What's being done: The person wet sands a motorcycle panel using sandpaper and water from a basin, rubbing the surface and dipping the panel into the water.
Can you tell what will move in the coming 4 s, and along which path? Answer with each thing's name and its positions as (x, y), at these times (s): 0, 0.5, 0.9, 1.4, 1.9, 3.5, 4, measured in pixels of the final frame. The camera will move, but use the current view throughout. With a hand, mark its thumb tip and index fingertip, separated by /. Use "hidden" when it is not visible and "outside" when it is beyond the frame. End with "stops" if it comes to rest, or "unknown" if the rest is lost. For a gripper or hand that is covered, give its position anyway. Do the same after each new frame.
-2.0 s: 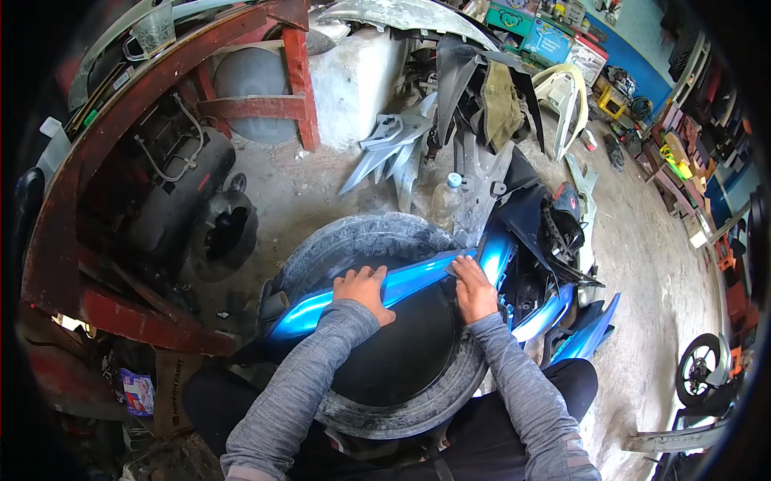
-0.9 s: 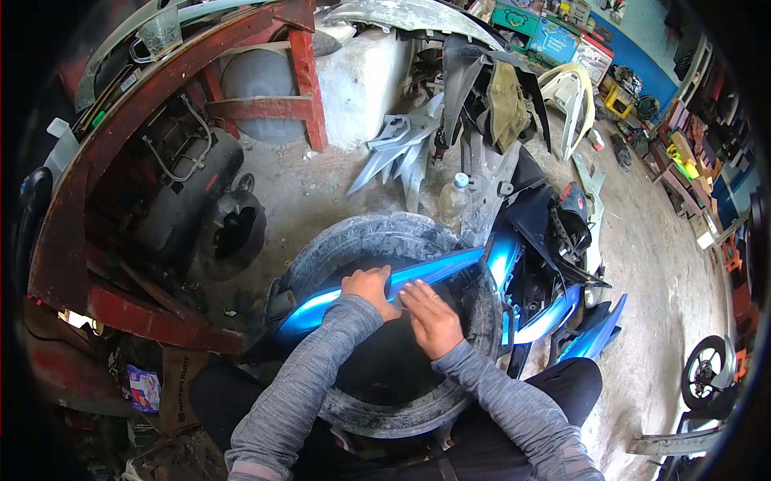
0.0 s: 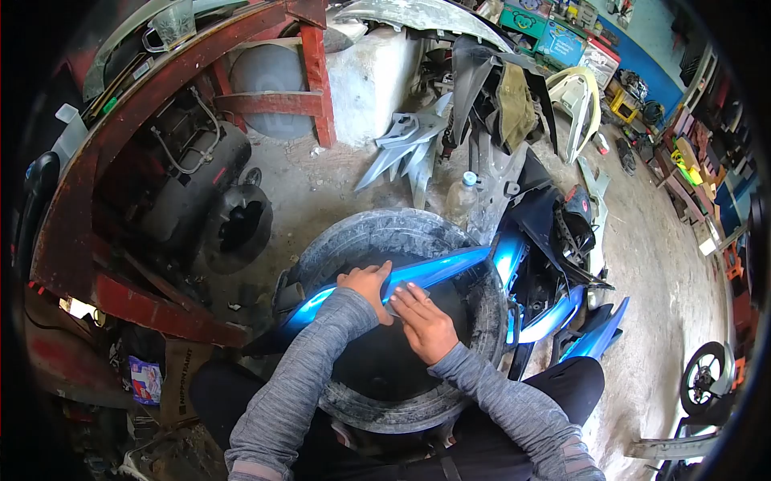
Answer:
long blue motorcycle panel: (371, 290) (374, 288) (376, 285) (377, 285) (416, 175) (332, 211) (331, 220)
small gray sandpaper piece: (399, 301) (395, 305) (475, 259) (429, 286) (454, 271) (399, 278) (433, 321)
left hand: (385, 319)/(385, 260) (385, 319)/(383, 262) (385, 316)/(384, 260) (385, 316)/(381, 257) (416, 248)/(375, 166) (343, 240)/(327, 214) (328, 232)/(313, 207)
right hand: (412, 319)/(398, 295) (409, 319)/(396, 298) (481, 273)/(478, 251) (444, 295)/(437, 277) (462, 275)/(455, 264) (408, 281)/(402, 269) (435, 319)/(435, 315)

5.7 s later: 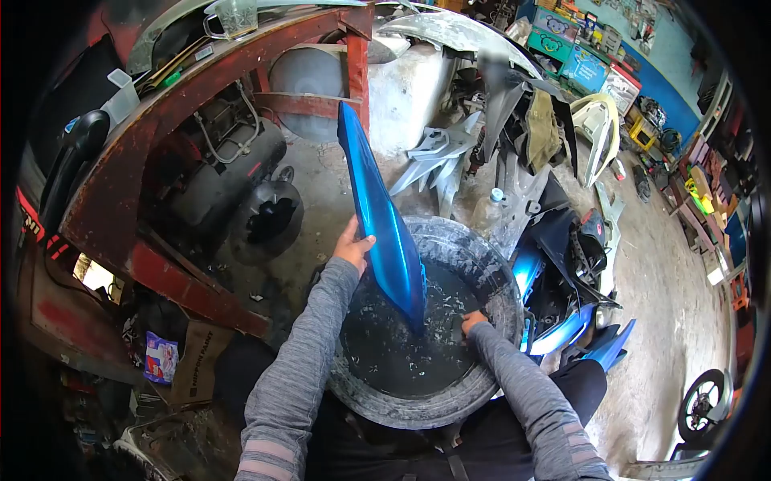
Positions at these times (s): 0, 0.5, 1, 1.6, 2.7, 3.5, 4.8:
long blue motorcycle panel: (381, 226) (382, 228) (377, 221) (380, 235) (504, 229) (417, 246) (390, 249)
small gray sandpaper piece: hidden (434, 293) (432, 301) (451, 328) (491, 278) (436, 297) (457, 327)
left hand: (375, 236)/(363, 206) (373, 237)/(361, 206) (372, 245)/(364, 212) (369, 246)/(358, 221) (473, 224)/(488, 198) (416, 248)/(397, 234) (418, 288)/(395, 279)
right hand: (456, 324)/(463, 316) (444, 295)/(442, 277) (444, 304)/(437, 294) (461, 327)/(453, 319) (492, 242)/(487, 245) (452, 265)/(437, 277) (458, 319)/(456, 310)

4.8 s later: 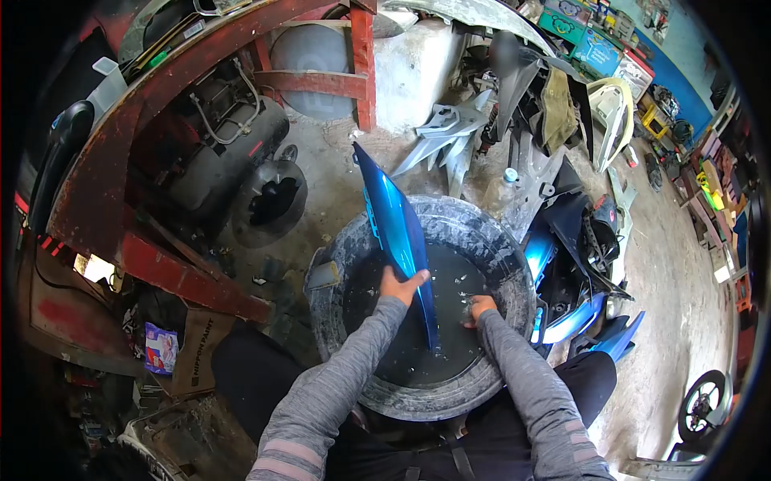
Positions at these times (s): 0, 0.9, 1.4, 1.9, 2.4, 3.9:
long blue motorcycle panel: (398, 231) (398, 231) (399, 231) (397, 230) (400, 225) (436, 210)
small gray sandpaper piece: (466, 313) (447, 292) (451, 306) (453, 320) (440, 279) (472, 259)
left hand: (426, 272)/(403, 262) (428, 292)/(419, 282) (435, 331)/(420, 312) (430, 308)/(420, 300) (423, 284)/(415, 271) (437, 292)/(433, 276)
right hand: (468, 305)/(466, 294) (456, 296)/(450, 285) (467, 319)/(463, 311) (459, 317)/(455, 307) (450, 279)/(444, 264) (481, 256)/(473, 241)

